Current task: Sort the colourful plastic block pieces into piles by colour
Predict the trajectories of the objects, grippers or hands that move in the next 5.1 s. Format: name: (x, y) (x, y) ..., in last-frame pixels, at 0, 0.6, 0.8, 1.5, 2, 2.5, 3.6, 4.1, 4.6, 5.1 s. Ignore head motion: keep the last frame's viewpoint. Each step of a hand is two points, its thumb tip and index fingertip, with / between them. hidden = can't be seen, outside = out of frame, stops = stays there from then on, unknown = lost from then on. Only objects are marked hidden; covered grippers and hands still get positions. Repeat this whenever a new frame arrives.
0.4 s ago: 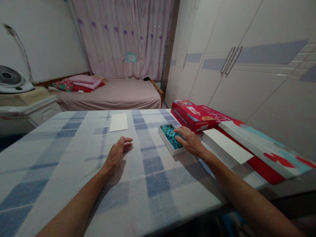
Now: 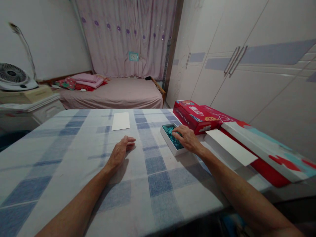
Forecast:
teal plastic block cluster: hidden hidden hidden (169, 131) (170, 128) (168, 131) (154, 149) (155, 149) (169, 131) (175, 137)
right hand: (172, 132)/(171, 133) (166, 130)/(163, 127) (168, 129)/(165, 128) (173, 129)/(170, 130) (175, 126)/(173, 126) (174, 128)/(173, 126) (152, 156)/(156, 148) (158, 152)/(157, 144) (169, 134)/(171, 130) (178, 130)/(175, 129)

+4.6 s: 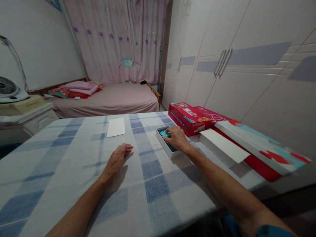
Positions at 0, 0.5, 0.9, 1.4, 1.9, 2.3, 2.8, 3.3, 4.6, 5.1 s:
teal plastic block cluster: (164, 134) (171, 140) (168, 140) (163, 134) hidden hidden hidden hidden hidden hidden
white card with light bulb picture: (116, 127) (116, 127) (116, 127) (116, 127) (116, 127) (115, 126) (114, 122) (166, 127) (167, 133) (168, 135)
left hand: (127, 143)/(133, 148) (127, 143)/(133, 148) (126, 144)/(133, 148) (126, 144)/(133, 149) (118, 141)/(128, 144) (109, 140)/(120, 140) (109, 140)/(120, 141) (115, 141)/(124, 143) (120, 144)/(127, 147) (121, 144)/(127, 147)
right hand: (165, 137)/(166, 133) (173, 132)/(170, 132) (168, 136)/(167, 131) (166, 134)/(164, 132) (133, 134)/(132, 128) (111, 134)/(123, 125) (120, 128)/(123, 126) (178, 129)/(174, 127) (171, 141)/(174, 134) (167, 147)/(176, 138)

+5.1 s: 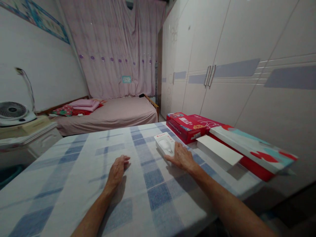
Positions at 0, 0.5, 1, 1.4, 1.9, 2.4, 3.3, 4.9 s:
small white box of teal blocks: (167, 152) (171, 150) (200, 161) (202, 160) (203, 159) (203, 158) (210, 160) (210, 160)
white card with light bulb picture: (167, 144) (170, 143) (198, 153) (200, 153) (200, 152) (200, 151) (205, 154) (205, 154)
right hand: (167, 155)/(174, 147) (171, 157)/(176, 144) (203, 166)/(205, 152) (202, 165)/(208, 151) (203, 166)/(203, 154) (206, 165)/(205, 152) (240, 164)/(231, 157) (236, 156)/(235, 152)

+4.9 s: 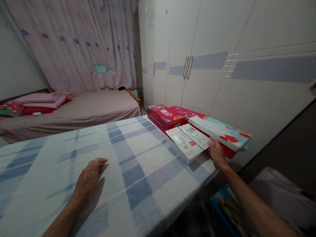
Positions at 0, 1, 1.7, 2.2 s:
right hand: (209, 141)/(208, 137) (184, 156)/(182, 145) (163, 152)/(158, 147) (142, 148)/(138, 150)

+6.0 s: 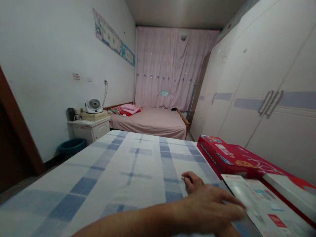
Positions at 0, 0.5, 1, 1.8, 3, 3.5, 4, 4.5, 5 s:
left hand: (203, 189)/(207, 189) (171, 177)/(174, 177) stops

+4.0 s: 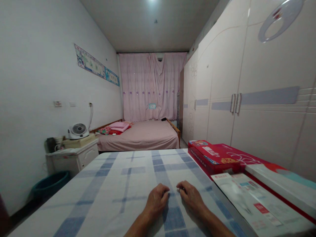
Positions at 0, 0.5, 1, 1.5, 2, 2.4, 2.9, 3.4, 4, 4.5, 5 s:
small white box of teal blocks: (243, 209) (243, 209) (243, 209) (243, 209) (243, 209) (243, 209) (243, 209) (243, 209) (243, 209) (236, 205) (241, 205)
white card with light bulb picture: (245, 200) (245, 200) (245, 200) (245, 200) (245, 200) (245, 200) (233, 191) (236, 196) (217, 200) (211, 210) (211, 210)
right hand: (181, 190)/(177, 189) (181, 190)/(177, 189) (181, 190)/(178, 190) (181, 190)/(178, 190) (181, 190)/(177, 190) (181, 194)/(177, 192) (232, 192)/(228, 181) (245, 209)/(247, 193) (237, 197)/(230, 189) (248, 209)/(244, 203) (248, 222)/(245, 214)

